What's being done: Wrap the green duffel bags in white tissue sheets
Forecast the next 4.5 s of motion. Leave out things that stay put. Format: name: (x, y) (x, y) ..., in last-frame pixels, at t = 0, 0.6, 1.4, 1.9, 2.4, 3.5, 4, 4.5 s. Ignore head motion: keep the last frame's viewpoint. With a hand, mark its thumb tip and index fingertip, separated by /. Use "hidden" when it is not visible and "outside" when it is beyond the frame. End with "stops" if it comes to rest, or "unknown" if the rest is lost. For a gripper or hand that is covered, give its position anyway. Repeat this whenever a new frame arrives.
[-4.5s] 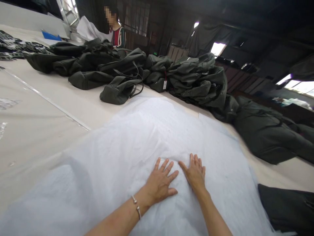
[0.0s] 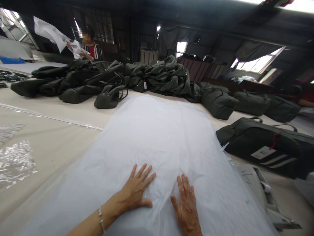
white tissue sheet: (152, 164) (158, 168) (173, 169) (176, 178) (163, 181) (155, 161) (167, 176) (167, 176)
right hand: (172, 196)/(179, 179) (170, 196)/(174, 180) (303, 218)/(288, 214) unknown

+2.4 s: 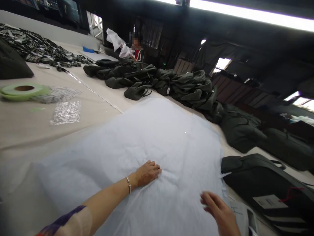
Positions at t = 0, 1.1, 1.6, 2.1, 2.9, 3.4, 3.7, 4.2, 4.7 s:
white tissue sheet: (150, 164) (150, 150) (154, 164) (154, 164) (154, 164) (154, 164) (155, 167) (157, 174) (151, 168)
left hand: (158, 177)/(161, 173) (160, 178)/(160, 174) (170, 149)/(172, 146) outside unknown
right hand: (204, 189)/(202, 190) (165, 164)/(169, 155) (179, 140)/(185, 134) outside/(142, 226) outside/(142, 217) outside/(203, 233) outside unknown

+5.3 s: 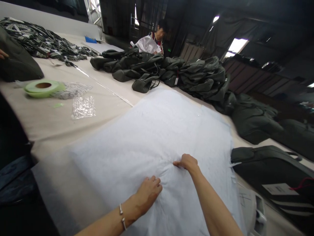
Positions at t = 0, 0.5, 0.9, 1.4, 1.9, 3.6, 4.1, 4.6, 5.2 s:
white tissue sheet: (162, 151) (165, 149) (170, 143) (176, 155) stops
left hand: (157, 190)/(158, 191) (156, 192)/(158, 190) (161, 170)/(166, 163) (133, 228)/(147, 204) outside/(142, 211) (127, 226)/(143, 222) outside/(142, 222) outside/(137, 234) outside/(135, 234)
right hand: (175, 163)/(182, 162) (169, 165)/(175, 155) (175, 142)/(179, 136) (160, 221)/(167, 196) outside/(160, 216) outside unknown

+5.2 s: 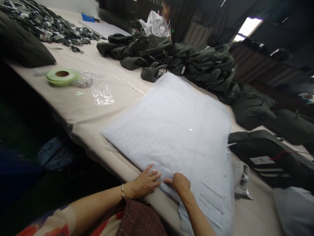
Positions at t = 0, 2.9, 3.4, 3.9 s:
green duffel bag with white stripes and red-string tag: (270, 159) (198, 99) (196, 92) (184, 101)
left hand: (156, 191)/(161, 183) (170, 117)/(182, 119) unknown
right hand: (168, 180)/(174, 181) (262, 61)/(237, 70) (207, 79)/(200, 84) (191, 81)/(185, 89)

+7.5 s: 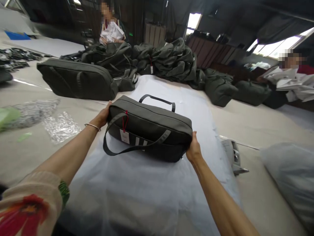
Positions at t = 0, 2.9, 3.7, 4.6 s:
green duffel bag with white stripes and red-string tag: (149, 129) (162, 134) (160, 136) (161, 132)
left hand: (110, 100)/(119, 107) (115, 128)/(116, 122) (110, 135)/(111, 133) (165, 98)/(161, 98)
right hand: (195, 131)/(185, 131) (200, 157)/(202, 149) (197, 157)/(205, 147) (181, 117)/(176, 114)

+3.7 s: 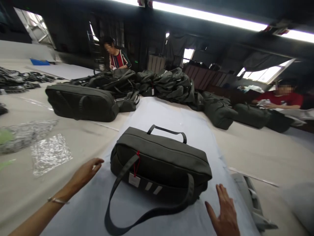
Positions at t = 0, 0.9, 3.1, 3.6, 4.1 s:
green duffel bag with white stripes and red-string tag: (161, 167) (163, 164) (144, 140) (141, 142) (139, 144)
white tissue sheet: (169, 131) (169, 131) (169, 131) (159, 132) (164, 122)
left hand: (105, 166)/(106, 162) (166, 126)/(163, 124) (161, 148)/(166, 140) unknown
right hand: (208, 202)/(217, 187) (185, 150)/(180, 146) (191, 116)/(190, 119) (178, 125)/(179, 122) (183, 118)/(184, 119)

